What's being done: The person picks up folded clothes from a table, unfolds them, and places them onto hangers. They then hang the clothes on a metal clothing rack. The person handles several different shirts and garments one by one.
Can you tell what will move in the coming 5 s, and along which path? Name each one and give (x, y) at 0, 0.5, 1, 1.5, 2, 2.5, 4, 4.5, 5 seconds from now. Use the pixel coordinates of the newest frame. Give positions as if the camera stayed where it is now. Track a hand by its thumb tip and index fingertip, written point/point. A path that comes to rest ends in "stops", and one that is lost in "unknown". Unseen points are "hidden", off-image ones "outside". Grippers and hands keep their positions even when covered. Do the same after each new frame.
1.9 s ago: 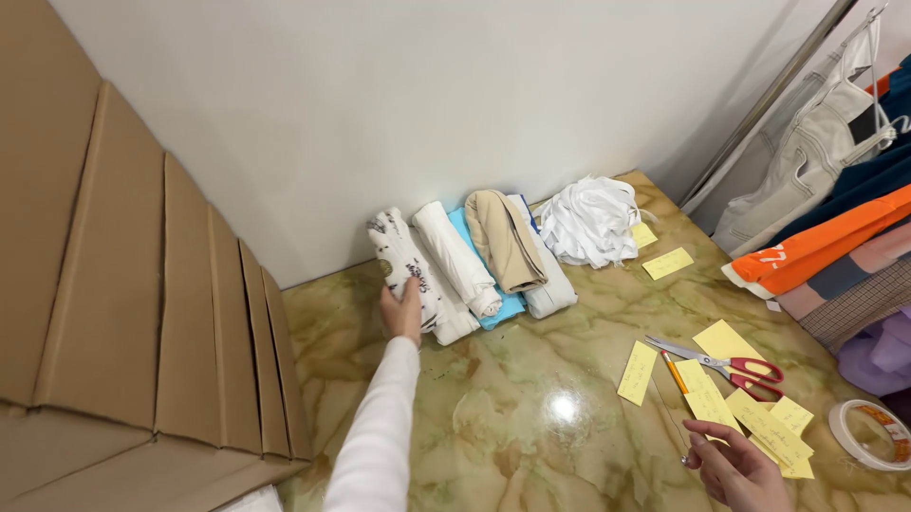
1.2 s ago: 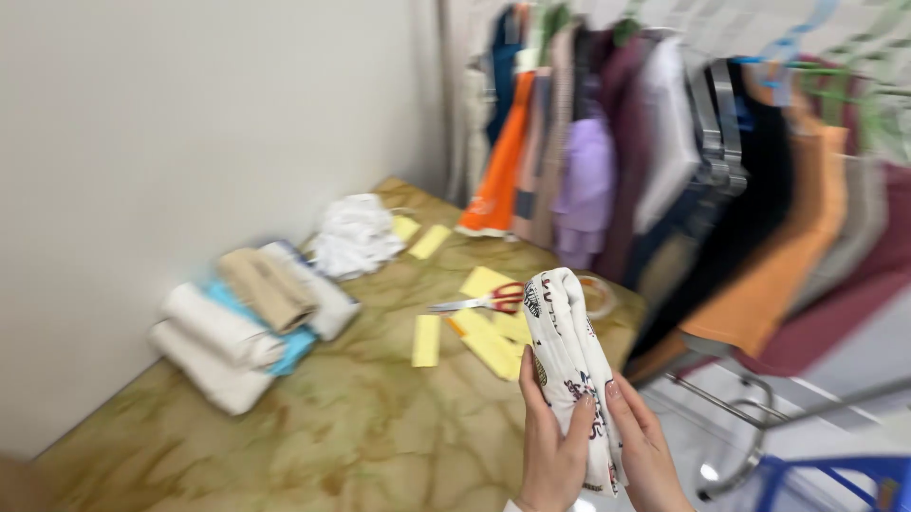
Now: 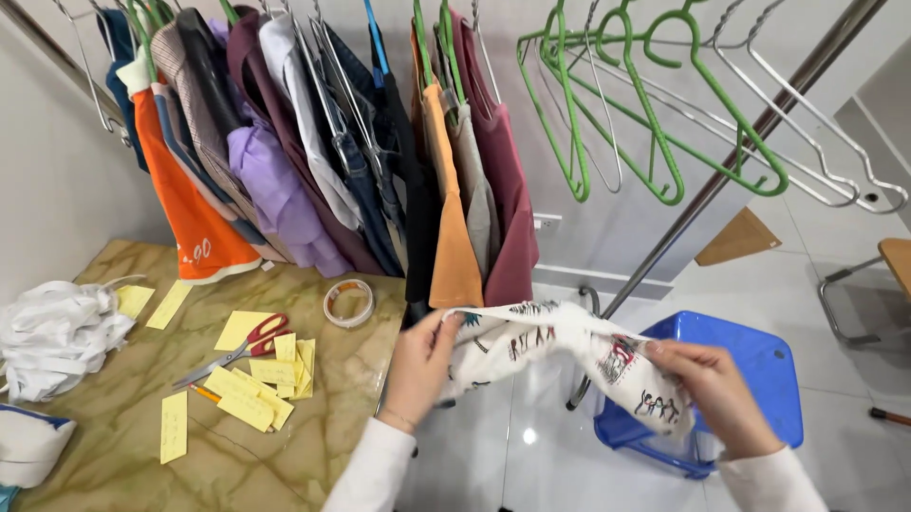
white patterned shirt: (555, 341) (557, 341) (592, 294) (571, 390) (606, 322) (648, 408) (482, 312) (519, 340) (498, 301)
green plastic hanger: (562, 114) (562, 114) (562, 114) (562, 114) (562, 114) (562, 114) (568, 122) (672, 371) (634, 361)
left hand: (456, 318)/(462, 335) (442, 280)/(446, 295) (571, 396)/(536, 420) (559, 282)/(584, 292) (509, 252)/(532, 272) (542, 304)/(558, 254) (487, 197)/(499, 221) (476, 277)/(506, 258) (574, 302)/(588, 285)
right hand: (649, 354)/(639, 350) (671, 288)/(682, 322) (667, 174)/(656, 182) (622, 450)/(628, 372) (682, 325)/(668, 330) (640, 324)/(625, 341) (573, 193)/(572, 179) (753, 480)/(724, 449) (653, 441)/(632, 422)

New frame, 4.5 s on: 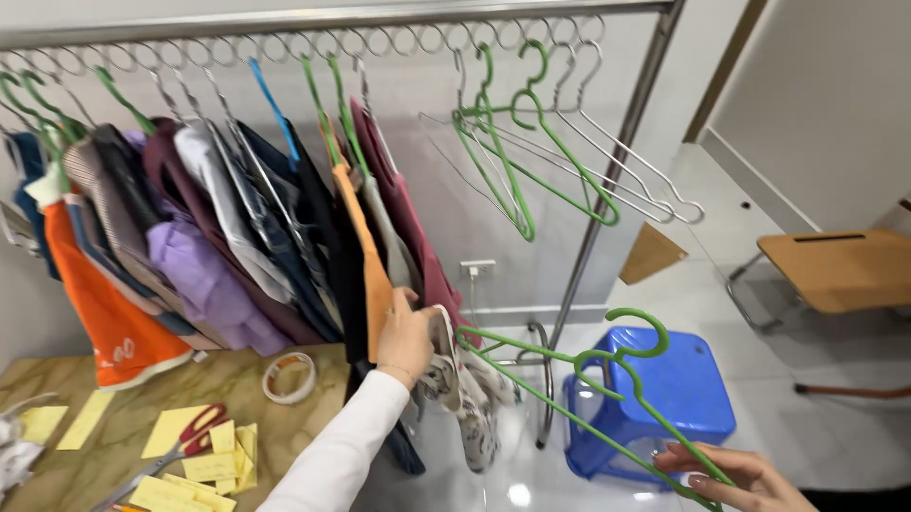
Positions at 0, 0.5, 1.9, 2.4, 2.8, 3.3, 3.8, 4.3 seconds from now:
white patterned shirt: (463, 391) (428, 361) (393, 420) (515, 429) (545, 425) (514, 429) (523, 432) (497, 447)
green plastic hanger: (598, 391) (558, 390) (487, 317) (521, 343) (530, 327) (529, 342) (513, 332) (518, 356)
left hand: (413, 336)/(439, 313) (494, 344)/(503, 326) (346, 336)/(307, 352) (417, 365)/(390, 369) (425, 363)/(400, 359) (420, 369)/(394, 372) (409, 368)/(391, 364) (434, 391)/(408, 378)
right hand: (689, 479)/(661, 456) (594, 463)/(575, 449) (584, 396)/(580, 382) (619, 391)/(622, 279) (712, 367)/(705, 354) (655, 372)/(644, 358) (649, 354)/(642, 340) (588, 352)/(565, 342)

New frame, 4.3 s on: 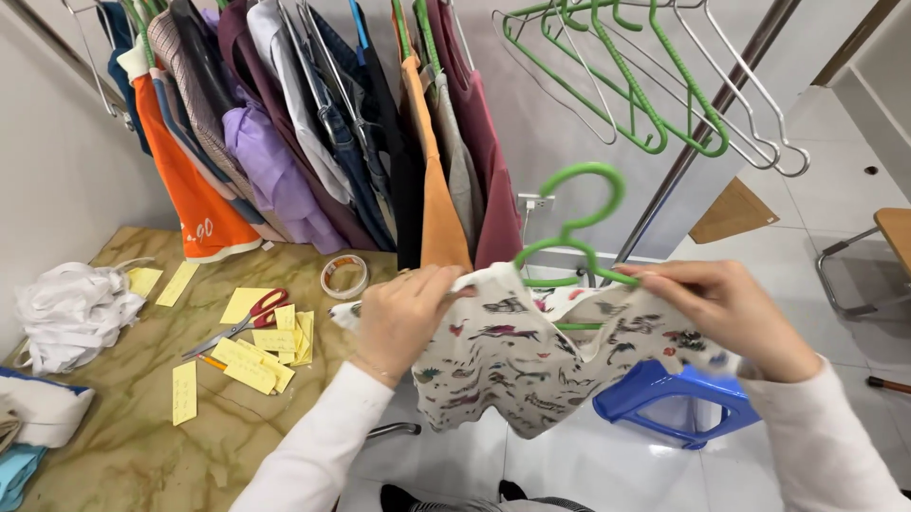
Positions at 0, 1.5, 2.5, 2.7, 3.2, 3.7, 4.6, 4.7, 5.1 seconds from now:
white patterned shirt: (534, 348) (674, 328) (483, 58) (487, 82) (512, 150) stops
green plastic hanger: (572, 263) (712, 236) (509, 21) (505, 24) (502, 42) stops
left hand: (478, 293)/(454, 278) (572, 265)/(546, 238) (538, 131)/(531, 122) (539, 168)/(540, 164) (417, 324)/(450, 313) outside (23, 437)/(6, 481) (20, 446)/(6, 479) outside
right hand: (644, 282)/(620, 271) (748, 297)/(735, 295) (529, 116)/(532, 99) (533, 163)/(545, 135) (522, 286)/(514, 276) (318, 348)/(307, 345) (219, 378)/(219, 376) (226, 372)/(226, 370) (234, 381)/(234, 377)

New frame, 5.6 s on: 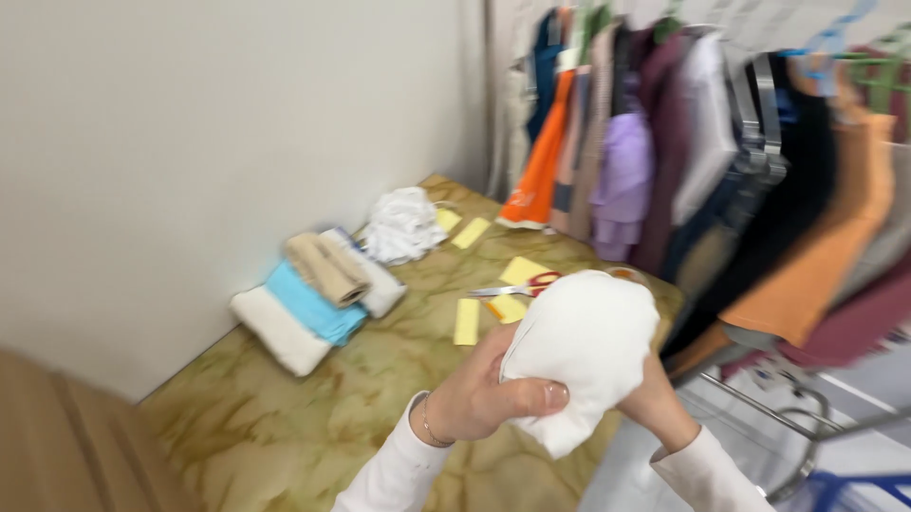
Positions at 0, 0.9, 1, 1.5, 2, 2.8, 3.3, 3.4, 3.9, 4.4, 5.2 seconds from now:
white T-shirt with palm print: (581, 348) outside outside outside outside outside outside outside outside outside outside
left hand: (557, 396)/(566, 384) (858, 480)/(849, 505) (851, 475)/(817, 499) outside outside (784, 321)/(758, 313) outside/(827, 474) outside outside outside outside
right hand: (586, 371)/(610, 307) outside outside outside/(887, 499) (889, 465)/(875, 473) outside outside outside outside outside outside

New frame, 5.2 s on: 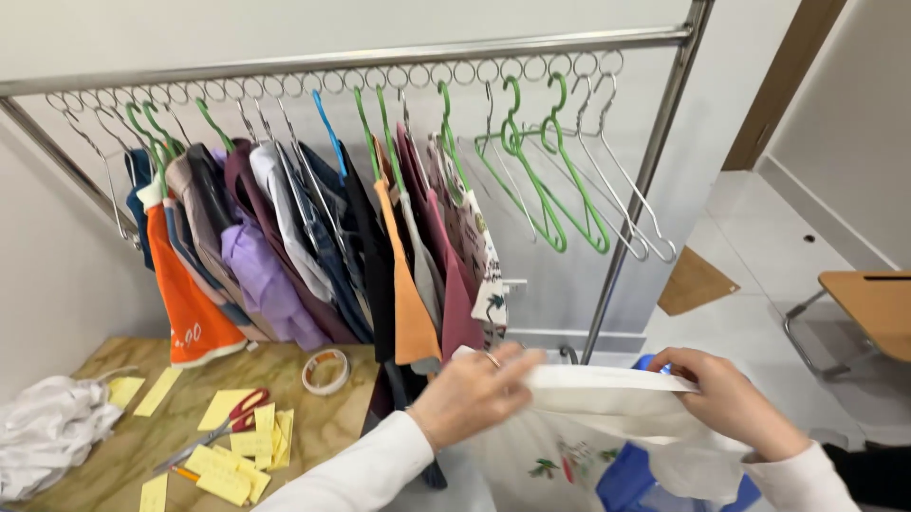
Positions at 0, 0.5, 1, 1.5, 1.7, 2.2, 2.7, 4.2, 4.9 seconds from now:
white T-shirt with palm print: (598, 427) (443, 289) (416, 259) (462, 347) (471, 395) (468, 431) (427, 420) (532, 461) (555, 439)
silver wire hanger: (505, 171) (505, 171) (511, 158) (645, 347) (637, 401) (568, 402) (557, 373) (687, 385) (628, 393)
left hand: (507, 375)/(510, 389) (440, 263)/(452, 258) (424, 247)/(445, 236) (445, 315)/(459, 297) (448, 334)/(465, 306) (457, 342)/(482, 295) (408, 275)/(422, 257) (557, 350)/(515, 343) (520, 373)/(494, 374)
right hand: (682, 390)/(649, 380) (526, 216)/(536, 196) (535, 212)/(540, 208) (692, 424)/(687, 431) (688, 474)/(666, 477) (602, 469)/(573, 461) (591, 454)/(554, 430) (587, 458)/(590, 479) (653, 422)/(687, 401)

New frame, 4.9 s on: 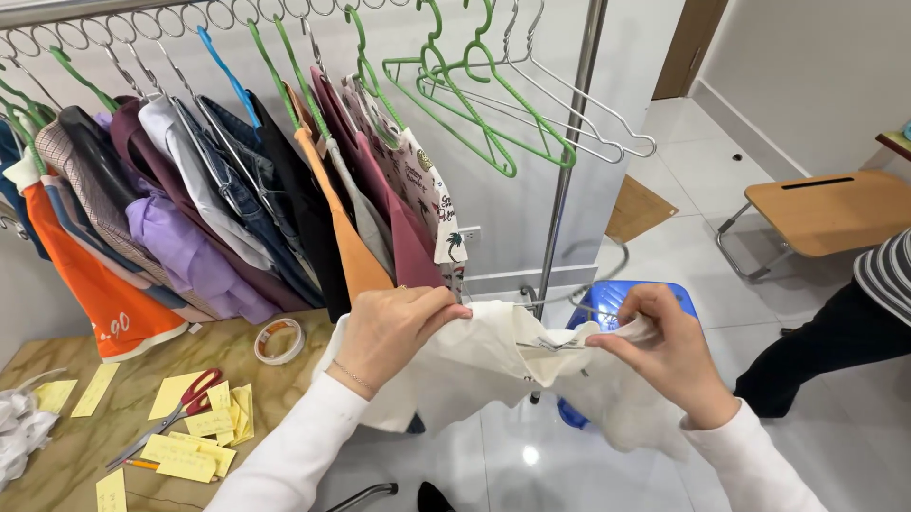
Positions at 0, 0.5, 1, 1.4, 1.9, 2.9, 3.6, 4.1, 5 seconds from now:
white T-shirt with palm print: (498, 363) (578, 353) (491, 274) (426, 130) (410, 132) (448, 220) hidden hidden hidden
silver wire hanger: (569, 313) (667, 260) (531, 271) (448, 106) (434, 116) hidden hidden hidden hidden
left hand: (467, 309)/(442, 314) (450, 297)/(440, 298) (503, 247)/(484, 243) (452, 176)/(441, 170) (460, 193)/(452, 192) outside/(234, 475) outside outside outside
right hand: (597, 338)/(625, 313) (715, 285)/(721, 283) (549, 301)/(548, 304) (455, 145)/(449, 142) (443, 174)/(446, 153) (420, 366)/(410, 355) (176, 470)/(174, 471) (180, 444)/(180, 445) (204, 450)/(230, 403)

